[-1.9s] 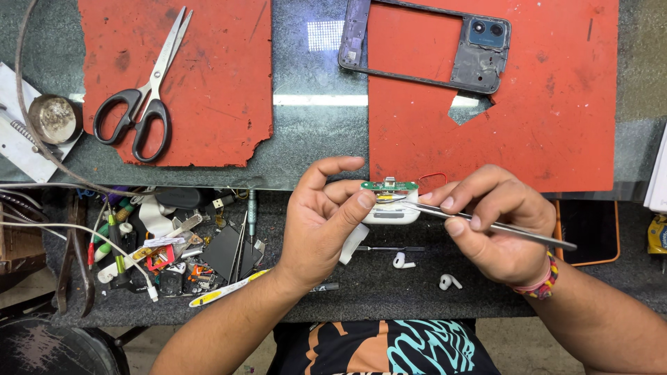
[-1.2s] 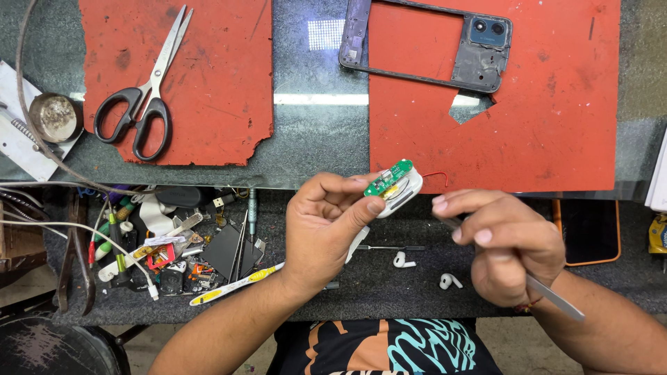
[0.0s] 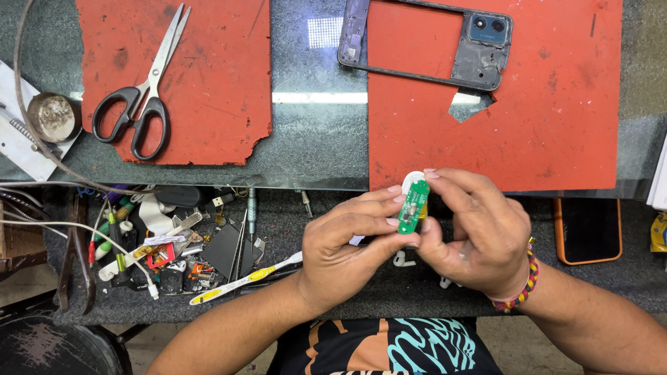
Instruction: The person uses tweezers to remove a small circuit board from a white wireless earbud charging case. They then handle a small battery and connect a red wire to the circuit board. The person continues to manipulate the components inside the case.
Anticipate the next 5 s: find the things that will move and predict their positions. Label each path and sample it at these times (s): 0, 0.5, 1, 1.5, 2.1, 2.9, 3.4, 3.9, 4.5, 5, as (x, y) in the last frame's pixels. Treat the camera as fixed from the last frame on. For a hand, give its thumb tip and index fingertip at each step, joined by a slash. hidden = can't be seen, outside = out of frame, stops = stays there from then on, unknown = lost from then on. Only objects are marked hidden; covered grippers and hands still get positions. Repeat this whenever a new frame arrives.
white earbud case insert with green circuit board: (414, 201) (407, 198) (405, 200) (402, 199) (395, 195) (386, 190) (391, 194) (406, 216) (405, 220) (404, 211)
metal tweezers: (465, 250) (480, 246) (489, 222) (496, 219) (516, 203) (471, 232) (493, 250) (475, 231) (476, 229) (479, 222)
small silver battery with yellow tape: (423, 210) (422, 204) (431, 205) (428, 201) (452, 230) (415, 239) (375, 255) stops
left hand: (410, 242)/(395, 226) (400, 238)/(384, 218) (386, 229)/(373, 214) (383, 224)/(371, 209) (361, 197)/(354, 186) (356, 202)/(344, 185) (368, 216)/(355, 193) (396, 236)/(391, 206) (392, 235)/(391, 195) (386, 226)/(374, 184)
right hand: (426, 214)/(433, 176) (421, 215)/(432, 183) (442, 213)/(446, 197) (447, 209)/(445, 194) (470, 222)/(464, 212) (425, 239)/(416, 233) (423, 233)/(436, 214) (420, 227)/(426, 204) (422, 233)/(426, 209) (427, 229)/(431, 196)

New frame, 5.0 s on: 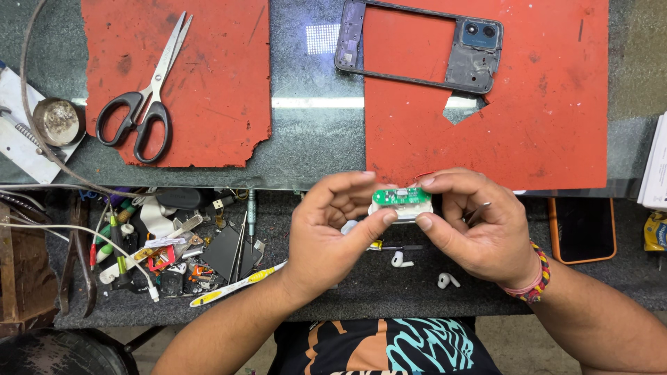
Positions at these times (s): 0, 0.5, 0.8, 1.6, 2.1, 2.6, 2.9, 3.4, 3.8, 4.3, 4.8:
white earbud case insert with green circuit board: (402, 203) (403, 196) (399, 198) (395, 203) (394, 201) (390, 207) (391, 207) (381, 206) (380, 201) (368, 180) (368, 176)
metal tweezers: (476, 214) (482, 209) (478, 210) (473, 214) (477, 216) (468, 224) (468, 224) (466, 223) (464, 220) (387, 256) (381, 266)
left hand: (385, 218)/(372, 176) (384, 223)/(369, 167) (384, 222)/(372, 171) (378, 220)/(382, 178) (392, 224)/(390, 176) (392, 228)/(389, 183) (394, 230)/(391, 185) (385, 223)/(382, 186) (385, 220)/(380, 179) (372, 203)/(348, 164) (372, 209)/(351, 155)
right hand: (425, 221)/(429, 188) (423, 225)/(433, 179) (420, 230)/(431, 183) (429, 222)/(429, 205) (426, 217)/(431, 208) (420, 228)/(426, 217) (418, 227)/(426, 218) (421, 224)/(424, 216) (418, 223)/(422, 212) (386, 268)/(384, 250) (390, 269)/(383, 254)

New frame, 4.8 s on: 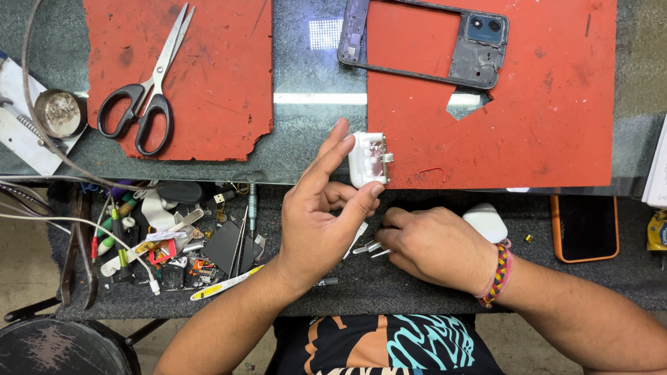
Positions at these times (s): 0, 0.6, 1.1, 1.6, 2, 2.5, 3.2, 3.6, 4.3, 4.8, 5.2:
metal tweezers: (381, 253) (417, 250) (459, 246) (449, 243) (447, 242) (444, 241) hidden hidden (465, 244) (479, 213) (474, 217)
small silver battery with yellow tape: (380, 232) (390, 239) (393, 228) (390, 233) (390, 233) (393, 230) (401, 229) (405, 228) (389, 223) (401, 208) (397, 210)
left hand: (373, 191)/(352, 136) (393, 244)/(388, 218) (395, 237)/(387, 222) (394, 246)/(386, 243) (397, 246)/(387, 241) (398, 242)/(390, 238) (400, 248)/(392, 237) (395, 241)/(391, 236) (390, 234)/(379, 233) (402, 231)/(396, 223) (397, 196)/(400, 195)
right hand: (390, 256)/(384, 241) (400, 244)/(404, 239) (410, 230)/(413, 221) (407, 230)/(407, 220) (407, 230)/(407, 220) (406, 232)/(404, 218) (406, 234)/(407, 225) (409, 233)/(406, 223) (411, 221)/(409, 212) (431, 203)/(433, 179) (412, 178)/(414, 161)

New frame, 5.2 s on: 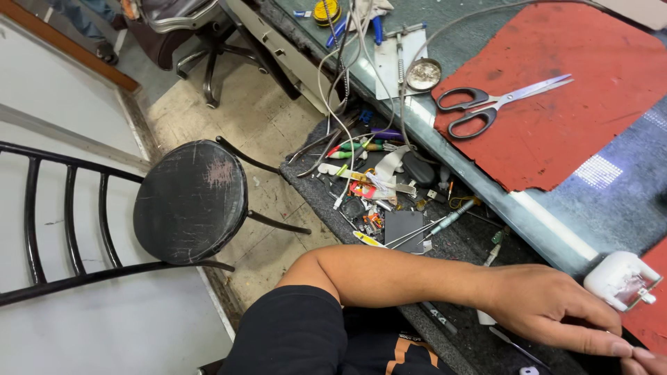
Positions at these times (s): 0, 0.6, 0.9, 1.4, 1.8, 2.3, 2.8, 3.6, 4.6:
small silver battery with yellow tape: (604, 368) (606, 370) (592, 356) (578, 340) (597, 360) (605, 368) (611, 374) outside hidden
left hand: (610, 355)/(599, 355) (593, 359)/(565, 364) (582, 361)/(549, 357) (568, 336)/(538, 342) (589, 365)/(567, 358) (587, 373)/(615, 357) outside/(628, 363) outside outside
right hand: (593, 350)/(616, 340) outside outside outside/(628, 372) outside outside outside outside outside

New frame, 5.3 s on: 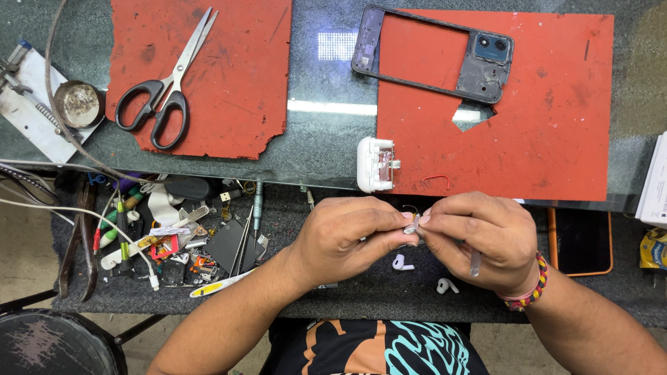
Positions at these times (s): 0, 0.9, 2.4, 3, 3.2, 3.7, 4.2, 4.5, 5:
metal tweezers: (475, 261) (470, 268) (451, 278) (474, 250) (469, 245) (465, 244) stops
small silver battery with yellow tape: (412, 225) (410, 232) (407, 218) (411, 211) stops
left hand: (413, 242)/(405, 222) (405, 244)/(410, 223) (398, 231)/(393, 222) (402, 226)/(399, 209) (407, 228)/(405, 213) (412, 233)/(408, 218) (410, 229)/(405, 213) stops
right hand: (419, 228)/(428, 220) (422, 242)/(436, 233) (409, 242)/(415, 234) (418, 221)/(432, 207) (421, 216)/(430, 203) (424, 214)/(428, 207) (426, 218)/(427, 204) (418, 218)/(425, 204) (418, 215)/(425, 206)

